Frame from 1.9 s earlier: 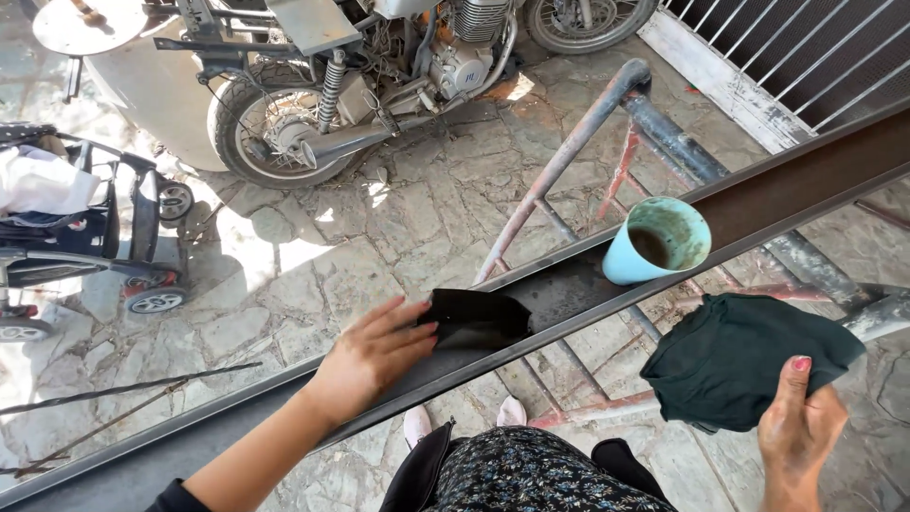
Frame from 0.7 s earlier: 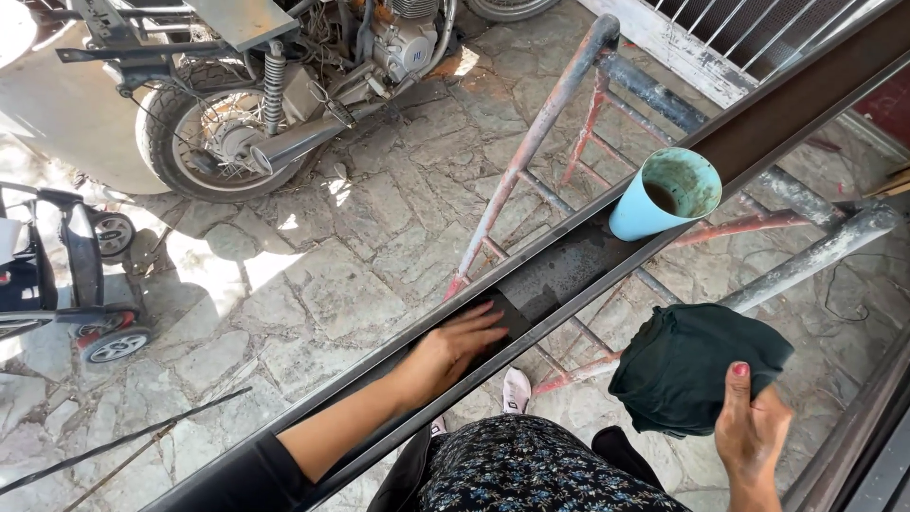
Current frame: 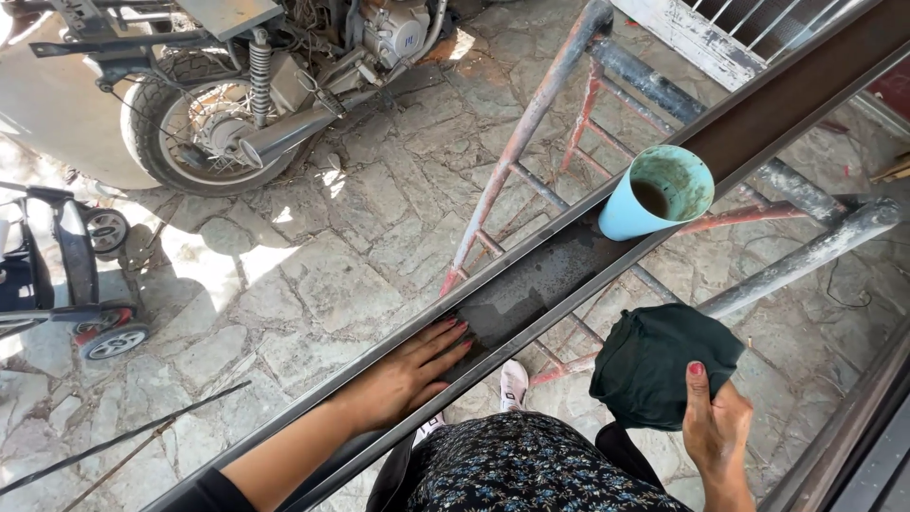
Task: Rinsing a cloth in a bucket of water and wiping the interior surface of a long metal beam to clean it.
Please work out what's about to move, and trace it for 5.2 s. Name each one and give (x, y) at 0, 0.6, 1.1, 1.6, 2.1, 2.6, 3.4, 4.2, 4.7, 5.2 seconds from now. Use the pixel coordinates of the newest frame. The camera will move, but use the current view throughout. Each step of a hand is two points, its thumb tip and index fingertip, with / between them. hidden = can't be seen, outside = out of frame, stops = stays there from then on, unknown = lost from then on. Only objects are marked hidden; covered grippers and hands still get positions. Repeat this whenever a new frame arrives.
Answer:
dark green cloth: (661, 364) (704, 344) (650, 337) (642, 362) (607, 348) (612, 370) (657, 422) (612, 386) (584, 359) (597, 370)
black sandpaper sheet: (444, 350) (489, 317) (466, 331) (416, 378) (430, 357) (469, 330) (499, 315) (574, 254) (539, 284) (563, 262)
left hand: (453, 387)/(470, 341) (502, 337)/(525, 301) (487, 350)/(500, 303) (430, 405)/(438, 350) (443, 384)/(454, 331) (474, 358)/(478, 303) (473, 341)/(506, 303) (540, 285)/(586, 251) (520, 309)/(571, 290) (538, 292)/(581, 260)
right hand: (697, 367)/(693, 382) (748, 353)/(738, 396) (685, 344)/(684, 379) (673, 366)/(674, 365) (631, 366)/(631, 384) (636, 386)/(640, 399) (678, 426)/(678, 452) (627, 388)/(635, 411) (600, 369)/(606, 389) (612, 378)/(618, 398)

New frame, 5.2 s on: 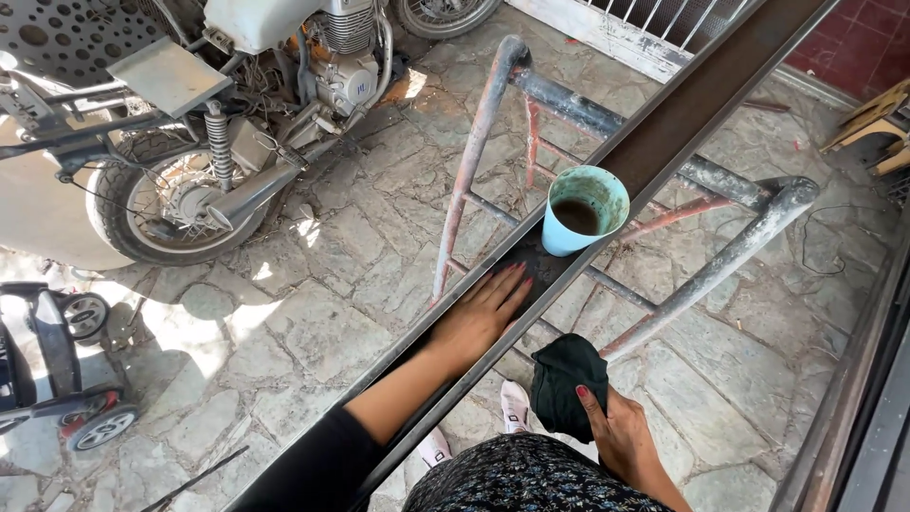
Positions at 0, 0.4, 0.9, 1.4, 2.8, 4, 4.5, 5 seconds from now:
dark green cloth: (569, 384) (573, 384) (565, 380) (567, 383) (558, 393) (529, 393) (536, 395) (541, 398)
black sandpaper sheet: (515, 284) (463, 326) (490, 296) (526, 273) (492, 303) (370, 435) (394, 406) (429, 364)
left hand: (496, 317)/(530, 280) (463, 360)/(495, 326) (479, 333)/(511, 292) (490, 308)/(532, 264) (484, 351)/(494, 307) (376, 473)/(390, 418) (404, 438)/(419, 390) (436, 391)/(454, 344)
right hand: (582, 390)/(593, 408) (588, 387)/(591, 397) (580, 383)/(583, 383) (577, 386)/(579, 382) (571, 394)/(579, 395) (545, 406)/(553, 395) (554, 406)/(561, 400) (554, 405)/(559, 399)

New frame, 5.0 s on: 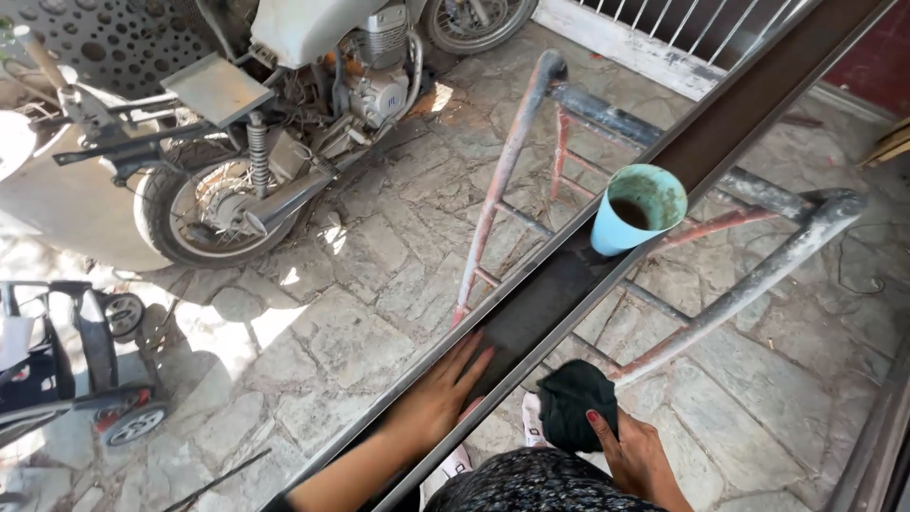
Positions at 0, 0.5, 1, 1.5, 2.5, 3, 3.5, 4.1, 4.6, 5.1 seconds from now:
dark green cloth: (577, 404) (597, 393) (579, 387) (584, 398) (554, 405) (555, 398) (571, 395) (572, 401) (567, 399) (557, 401)
black sandpaper sheet: (469, 364) (451, 379) (479, 359) (458, 388) (457, 376) (462, 370) (412, 420) (406, 433) (453, 400) (488, 357)
left hand: (477, 391)/(494, 345) (454, 416)/(478, 365) (490, 384)/(484, 333) (453, 422)/(462, 374) (474, 409)/(468, 350) (477, 404)/(473, 350) (425, 455)/(427, 398) (415, 469)/(419, 413) (455, 426)/(468, 378) (474, 388)/(488, 344)
right hand: (592, 410)/(596, 406) (617, 401)/(618, 397) (598, 394)/(597, 377) (598, 404)/(604, 385) (564, 407)/(570, 384) (570, 410)/(572, 388) (585, 404)/(589, 384) (585, 407)/(589, 392) (578, 404)/(583, 383) (568, 408)/(578, 403)

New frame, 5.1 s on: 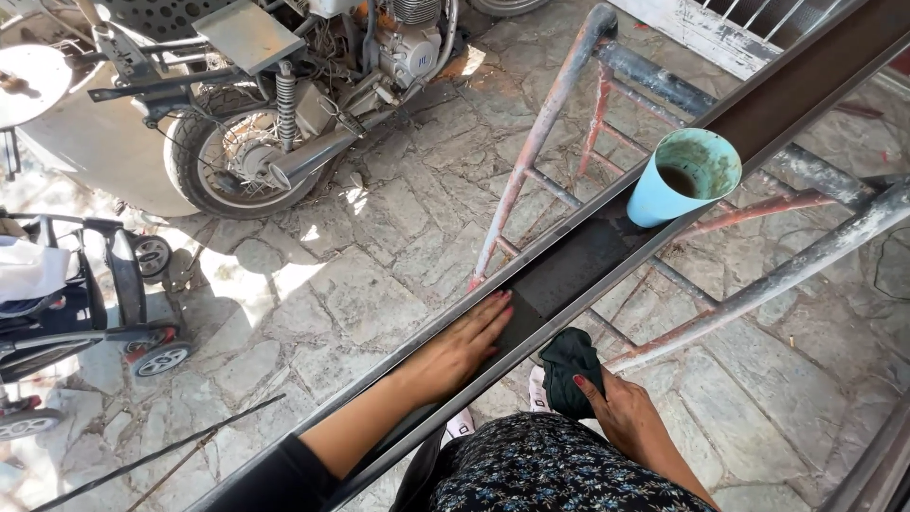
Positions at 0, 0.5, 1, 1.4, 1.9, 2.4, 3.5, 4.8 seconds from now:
dark green cloth: (570, 373) (589, 375) (585, 368) (594, 364) (610, 367) (607, 359) (617, 366) (558, 394)
black sandpaper sheet: (509, 319) (486, 336) (525, 303) (540, 289) (573, 265) (531, 297) (473, 338) (447, 366)
left hand: (492, 347)/(511, 306) (477, 368)/(505, 330) (514, 345)/(543, 309) (532, 331)/(559, 296) (555, 303)/(591, 275) (484, 336)/(556, 320) (477, 372)/(492, 328) (446, 402)/(464, 362)
right hand: (581, 380)/(591, 377) (597, 381)/(603, 381) (594, 377)/(601, 360) (605, 369)/(607, 359) (621, 371)/(623, 361) (618, 366)/(620, 364) (631, 369)/(631, 368) (568, 397)/(577, 380)

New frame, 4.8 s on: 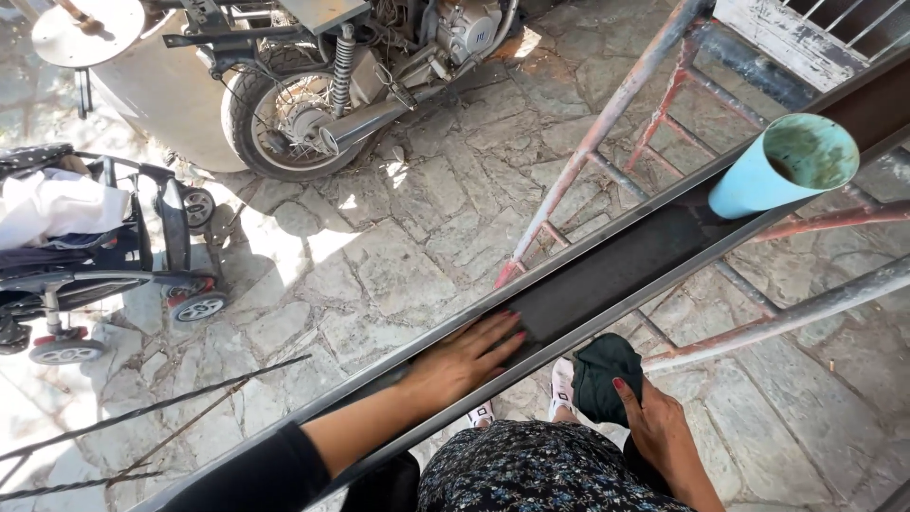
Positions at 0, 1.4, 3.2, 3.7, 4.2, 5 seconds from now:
dark green cloth: (606, 378) (588, 369) hidden outside outside (796, 342)
black sandpaper sheet: (505, 336) (577, 293) (554, 297) (547, 293) (663, 228) (503, 333)
left hand: (502, 371)/(523, 333) (572, 338)/(591, 299) (527, 331)/(570, 290) (524, 334)/(557, 291) (650, 273)/(678, 230) (501, 372)/(522, 333)
right hand: (619, 381)/(625, 367) (595, 359)/(604, 354) unknown

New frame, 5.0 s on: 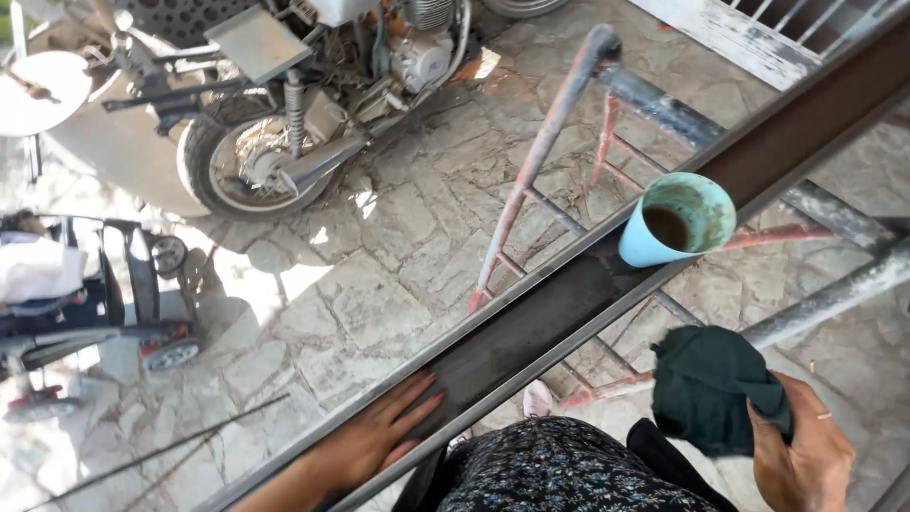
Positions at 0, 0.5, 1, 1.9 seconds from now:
dark green cloth: (715, 390) (701, 383) (627, 391) (564, 504)
black sandpaper sheet: (421, 400) (411, 415) (498, 349) (423, 388)
left hand: (417, 442)/(440, 398) (403, 456)/(421, 406) (494, 387)/(525, 357) (369, 416)/(437, 406)
right hand: (750, 398)/(770, 368) (742, 401)/(746, 375) (663, 416)/(657, 379) outside/(595, 497)

